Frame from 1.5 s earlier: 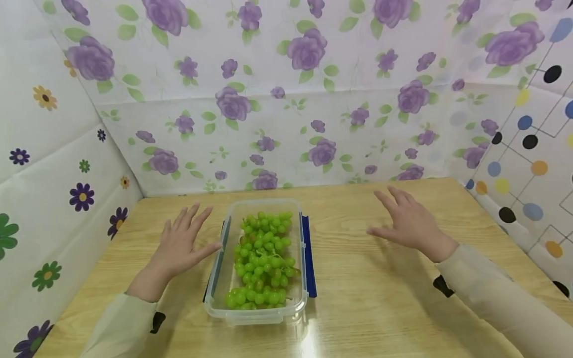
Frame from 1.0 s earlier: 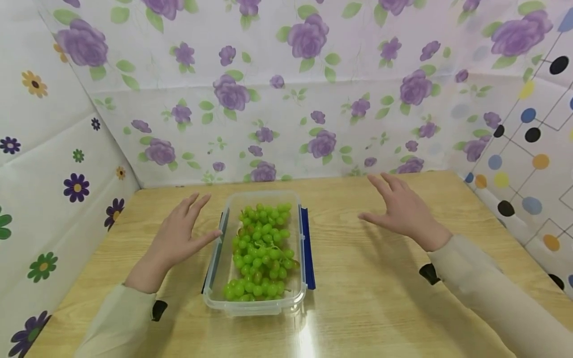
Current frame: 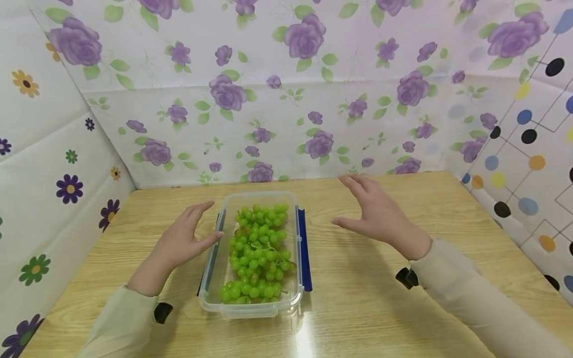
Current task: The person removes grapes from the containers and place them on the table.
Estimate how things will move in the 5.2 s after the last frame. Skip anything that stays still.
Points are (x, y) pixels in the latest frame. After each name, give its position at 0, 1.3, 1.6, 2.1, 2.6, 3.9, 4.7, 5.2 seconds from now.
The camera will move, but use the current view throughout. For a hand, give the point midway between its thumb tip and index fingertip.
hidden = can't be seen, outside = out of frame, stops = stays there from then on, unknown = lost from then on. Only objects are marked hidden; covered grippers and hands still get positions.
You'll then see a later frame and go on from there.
right hand: (333, 198) (288, 219) (278, 228) (263, 240) (257, 245) (254, 259) stops

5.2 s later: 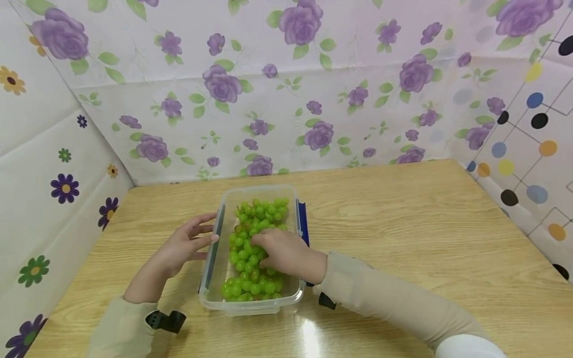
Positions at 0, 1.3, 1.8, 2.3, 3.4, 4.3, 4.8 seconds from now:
bunch of green grapes: (257, 260) (258, 244) (258, 232) (262, 219) (292, 186) (312, 190) (315, 196)
right hand: (254, 255) (256, 238) (257, 227) (261, 215) (288, 181) (307, 185) (311, 191)

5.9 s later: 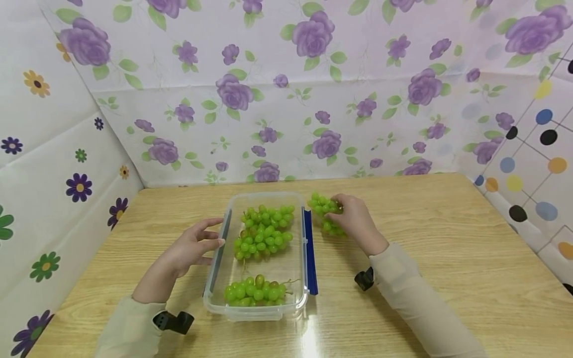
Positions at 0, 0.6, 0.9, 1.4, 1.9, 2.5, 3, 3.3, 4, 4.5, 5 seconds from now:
right hand: (324, 208) (325, 210) (326, 209) (328, 207) (328, 207) (322, 206) (315, 207) (312, 210) (298, 221) (286, 236) (277, 243)

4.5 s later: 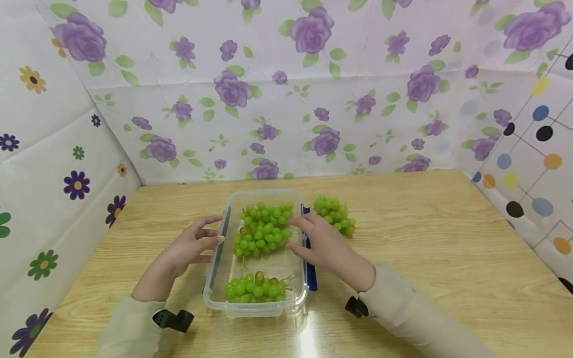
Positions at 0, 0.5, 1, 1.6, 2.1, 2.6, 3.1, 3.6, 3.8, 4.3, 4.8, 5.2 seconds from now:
right hand: (285, 234) (277, 240) (269, 247) (264, 259) (263, 263) (261, 265) (255, 268) (253, 273) (251, 279) (248, 279) (245, 286) (244, 287)

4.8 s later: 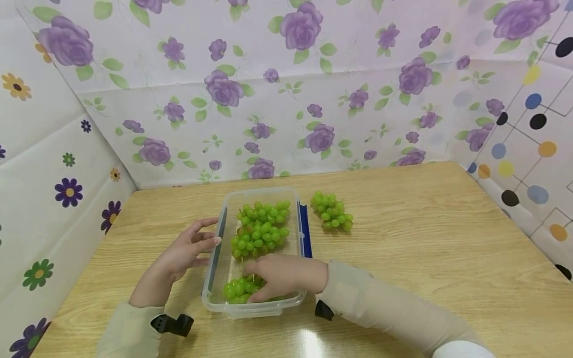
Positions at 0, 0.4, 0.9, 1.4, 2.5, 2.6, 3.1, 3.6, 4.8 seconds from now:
bunch of green grapes: (253, 290) (253, 290) (254, 290) (254, 288) (255, 287) (254, 288) (254, 287) (254, 286) (260, 276)
right hand: (243, 287) (242, 288) (244, 287) (243, 286) (247, 288) (248, 288) (249, 288) (249, 286) (251, 272)

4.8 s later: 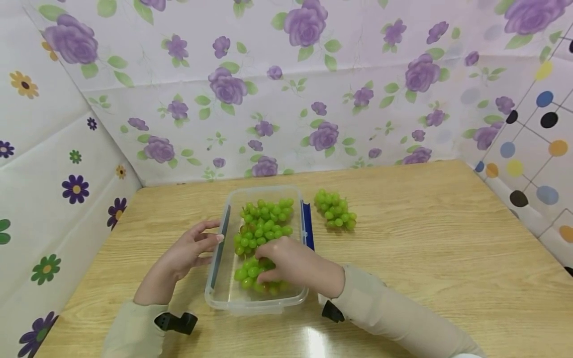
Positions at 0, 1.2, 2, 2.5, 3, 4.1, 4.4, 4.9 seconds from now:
bunch of green grapes: (262, 274) (264, 261) (265, 250) (267, 244) (272, 241) (289, 240) (294, 239) (306, 237)
right hand: (253, 270) (259, 253) (265, 242) (267, 236) (273, 233) (289, 231) (296, 231) (308, 229)

